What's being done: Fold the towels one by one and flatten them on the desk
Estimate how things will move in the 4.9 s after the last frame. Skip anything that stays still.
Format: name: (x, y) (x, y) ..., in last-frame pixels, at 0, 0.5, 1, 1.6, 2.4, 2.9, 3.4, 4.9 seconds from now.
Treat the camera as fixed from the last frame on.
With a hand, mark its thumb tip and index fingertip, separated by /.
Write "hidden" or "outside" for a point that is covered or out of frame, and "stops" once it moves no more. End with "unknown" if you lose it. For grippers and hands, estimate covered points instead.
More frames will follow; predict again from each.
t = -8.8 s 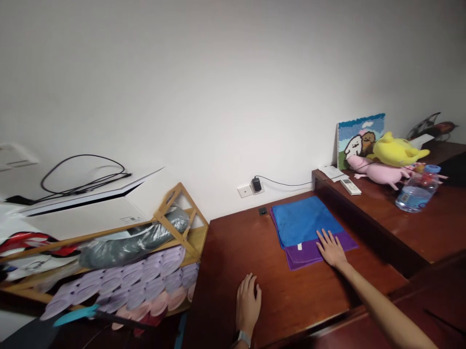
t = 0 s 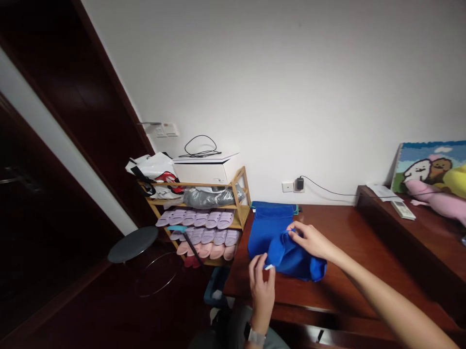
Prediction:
royal blue towel: (280, 248) (296, 259) (296, 257) (298, 279) (261, 304) (315, 296) (304, 220) (312, 266)
left hand: (269, 267)/(266, 256) (267, 253)/(268, 251) (296, 266)/(297, 264) (288, 290)/(294, 300) (202, 294)/(190, 302) (225, 260)/(221, 263) (227, 211)/(231, 208) (239, 276)/(242, 272)
right hand: (288, 232)/(286, 234) (307, 250)/(307, 249) (305, 263)/(299, 263) (291, 274)/(280, 264) (326, 299)/(322, 294) (389, 287)/(401, 288) (385, 215)/(384, 213) (379, 282)/(376, 280)

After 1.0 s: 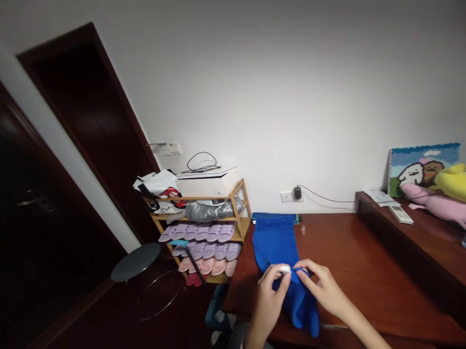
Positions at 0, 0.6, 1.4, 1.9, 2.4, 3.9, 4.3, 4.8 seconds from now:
royal blue towel: (284, 264) (282, 282) (249, 308) (305, 302) (297, 229) (311, 276) (306, 268) (306, 268)
left hand: (289, 274)/(291, 273) (278, 296)/(285, 308) (198, 303)/(188, 312) (223, 271)/(219, 275) (226, 224)/(230, 220) (240, 292)/(243, 287) (250, 283)/(251, 272) (260, 257)/(260, 248)
right hand: (297, 271)/(293, 272) (284, 282)/(274, 273) (322, 311)/(319, 305) (387, 296)/(400, 296) (379, 221)/(379, 219) (384, 294)/(382, 292) (350, 272)/(350, 261) (351, 274)/(350, 262)

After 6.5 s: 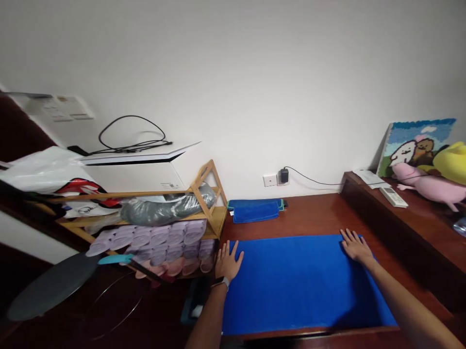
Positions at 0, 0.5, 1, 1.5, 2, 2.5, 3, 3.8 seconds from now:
left hand: (241, 252)/(236, 241) (240, 252)/(236, 241) (239, 251)/(236, 240) (237, 252)/(231, 241) (236, 253)/(229, 242) (236, 254)/(230, 243) (236, 253)/(229, 242) (232, 262)/(229, 249)
right hand: (342, 240)/(341, 230) (262, 253)/(262, 240) (350, 244)/(351, 234) (347, 245)/(348, 234) (348, 245)/(351, 234) (288, 247)/(288, 233) (309, 248)/(308, 235) (333, 239)/(335, 228)

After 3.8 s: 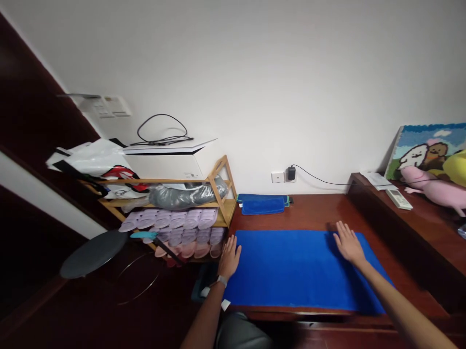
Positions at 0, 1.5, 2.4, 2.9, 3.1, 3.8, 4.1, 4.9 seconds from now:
left hand: (239, 246)/(237, 235) (249, 274)/(252, 259) (246, 245)/(243, 235) (244, 244)/(242, 234) (244, 244)/(242, 234) (244, 243)/(243, 233) (244, 243)/(242, 233) (247, 244)/(249, 238)
right hand: (334, 234)/(337, 224) (384, 299)/(377, 285) (261, 248)/(261, 236) (350, 241)/(351, 231) (350, 239)/(350, 230) (366, 258)/(366, 247) (368, 259)/(368, 248) (359, 235)/(353, 230)

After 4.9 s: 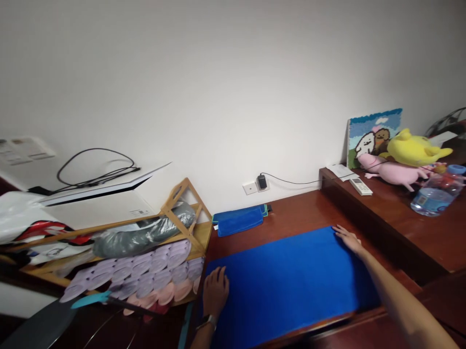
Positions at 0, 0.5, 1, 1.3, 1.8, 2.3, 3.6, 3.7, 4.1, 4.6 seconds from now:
royal blue towel: (285, 285) (285, 285) (281, 273) (280, 299) (254, 313) (241, 317) (220, 311) (217, 284) (255, 304) (261, 322)
left hand: (226, 275)/(228, 266) (373, 301)/(381, 287) unknown
right hand: (338, 232)/(333, 227) (336, 230)/(329, 225) (336, 228)/(330, 227) (329, 227)/(330, 228) (262, 223)/(260, 223) (201, 272)/(208, 271) (228, 243)/(232, 239) (257, 236)/(260, 229) (303, 231)/(304, 221) (349, 250)/(352, 246)

